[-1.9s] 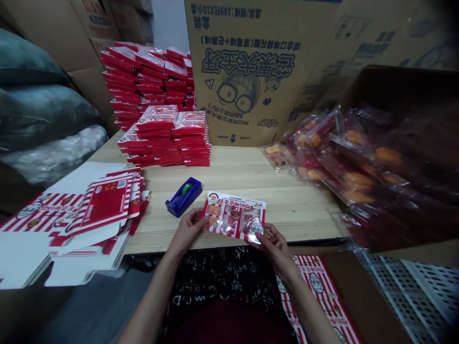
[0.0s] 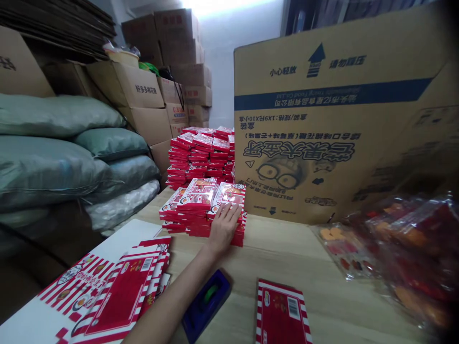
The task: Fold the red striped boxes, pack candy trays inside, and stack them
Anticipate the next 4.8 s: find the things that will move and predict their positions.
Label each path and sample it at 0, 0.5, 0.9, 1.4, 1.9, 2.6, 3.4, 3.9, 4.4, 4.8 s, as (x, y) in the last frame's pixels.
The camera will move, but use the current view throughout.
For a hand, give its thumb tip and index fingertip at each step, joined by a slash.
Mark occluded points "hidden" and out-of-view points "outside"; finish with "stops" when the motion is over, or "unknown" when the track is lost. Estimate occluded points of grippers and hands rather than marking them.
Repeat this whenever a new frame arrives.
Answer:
red striped candy box: (282, 315) (282, 315) (282, 315) outside outside outside outside outside outside outside
left hand: (237, 221)/(241, 208) (234, 222)/(233, 200) (207, 223)/(206, 204) (284, 330)/(276, 298) outside/(298, 334) outside outside outside outside outside

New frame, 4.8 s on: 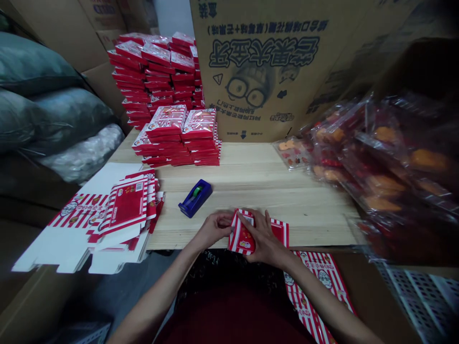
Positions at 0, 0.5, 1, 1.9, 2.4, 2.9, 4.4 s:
red striped candy box: (257, 234) (265, 227) (264, 226) (264, 210) (270, 206) (280, 209) (308, 186)
clear wrapped candy tray: hidden hidden hidden (227, 202) (206, 192) (230, 223) (217, 220)
left hand: (239, 231)/(237, 221) (244, 218)/(245, 201) (247, 214)/(244, 209) (218, 195)/(215, 201) (177, 195)/(172, 200) (203, 223)/(197, 227) (208, 217)/(202, 208)
right hand: (248, 252)/(239, 212) (255, 243)/(250, 203) (253, 243)/(247, 206) (256, 225)/(251, 192) (254, 219)/(258, 187) (260, 223)/(259, 206) (332, 180)/(297, 179)

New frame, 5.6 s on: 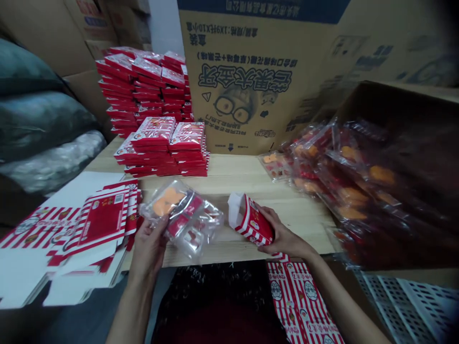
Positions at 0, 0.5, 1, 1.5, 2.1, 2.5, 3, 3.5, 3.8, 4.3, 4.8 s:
red striped candy box: (253, 222) (245, 231) (251, 237) (258, 244) (260, 244) (261, 233) (261, 230) (258, 226) (255, 228) (233, 224) (234, 226)
clear wrapped candy tray: (184, 217) (188, 215) (200, 225) (206, 227) (211, 228) (211, 226) (213, 230) (217, 226) (213, 227) (210, 211) hidden
left hand: (171, 215)/(165, 206) (184, 222)/(173, 219) (197, 231)/(188, 225) (187, 227)/(190, 224) (201, 229)/(201, 221) (202, 230)/(201, 218) (209, 231)/(207, 226) (216, 228)/(214, 219) (210, 222)/(206, 215) (221, 222)/(222, 229) (227, 212)/(224, 199)
right hand: (261, 249)/(256, 207) (243, 251)/(241, 215) (239, 236)/(238, 212) (234, 217)/(230, 216) (231, 211)/(233, 212) (226, 205)/(228, 206) (222, 210)/(222, 209) (249, 248)/(238, 211) (241, 246)/(236, 209) (220, 241)/(225, 203) (233, 224)/(257, 199)

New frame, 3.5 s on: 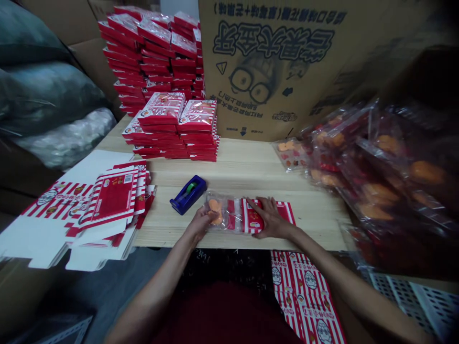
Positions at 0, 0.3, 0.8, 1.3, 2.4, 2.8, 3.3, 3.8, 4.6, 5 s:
red striped candy box: (268, 217) (264, 219) (243, 213) (245, 217) (250, 217) (249, 220) (238, 267) (231, 291) (233, 284) (234, 287)
clear wrapped candy tray: (224, 213) (221, 214) (219, 198) hidden (248, 213) hidden hidden hidden hidden hidden
left hand: (224, 215)/(222, 206) (219, 209)/(214, 201) (230, 211)/(230, 217) (239, 201)/(235, 187) (235, 206)/(240, 191) (231, 208)/(241, 210) (227, 220)/(230, 212) (221, 239)/(225, 238) (240, 238)/(239, 237) (244, 240)/(243, 238)
right hand: (256, 237)/(247, 200) (247, 234)/(246, 198) (227, 228)/(236, 191) (243, 214)/(272, 189) (281, 210)/(267, 203) (270, 209)/(264, 206) (263, 217)/(254, 213) (256, 247)/(243, 239) (256, 239)/(250, 234) (255, 238)/(246, 230)

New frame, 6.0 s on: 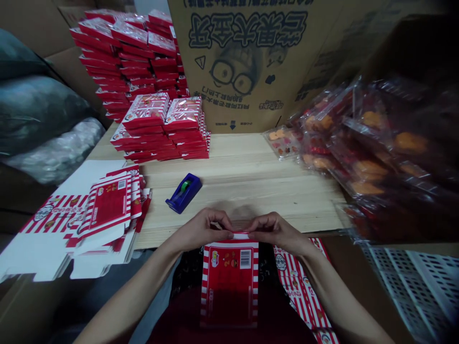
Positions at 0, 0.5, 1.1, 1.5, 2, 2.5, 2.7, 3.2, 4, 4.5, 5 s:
red striped candy box: (230, 281) (231, 275) (225, 278) (222, 277) (227, 228) (221, 212) (219, 211) (218, 211) (227, 201) (225, 211) (224, 213)
left hand: (235, 235)/(233, 234) (223, 244)/(230, 227) (216, 234)/(225, 229) (213, 240)/(218, 237) (194, 206)/(189, 197) (177, 198)/(174, 204) (173, 196)/(172, 201) (167, 209)/(169, 211) (226, 195)/(203, 179) (219, 199)/(216, 189) (208, 238)/(215, 228)
right hand: (248, 237)/(244, 233) (256, 245)/(250, 240) (246, 240)/(246, 241) (232, 244)/(225, 234) (251, 217)/(247, 210) (238, 211)/(232, 206) (238, 213)/(232, 207) (231, 211)/(229, 212) (233, 204)/(231, 204) (234, 206)/(222, 195) (255, 237)/(258, 219)

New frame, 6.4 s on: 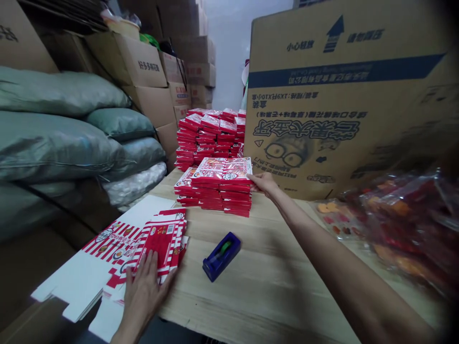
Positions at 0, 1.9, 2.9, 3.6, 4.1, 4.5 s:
flat red striped box: (158, 248) (242, 329) outside outside outside outside
left hand: (171, 269)/(156, 253) (229, 278)/(229, 276) (289, 318)/(271, 276) (281, 307)/(273, 275) (289, 315)/(265, 274) (279, 314)/(265, 278)
right hand: (247, 170)/(247, 170) (268, 316)/(272, 282) unknown

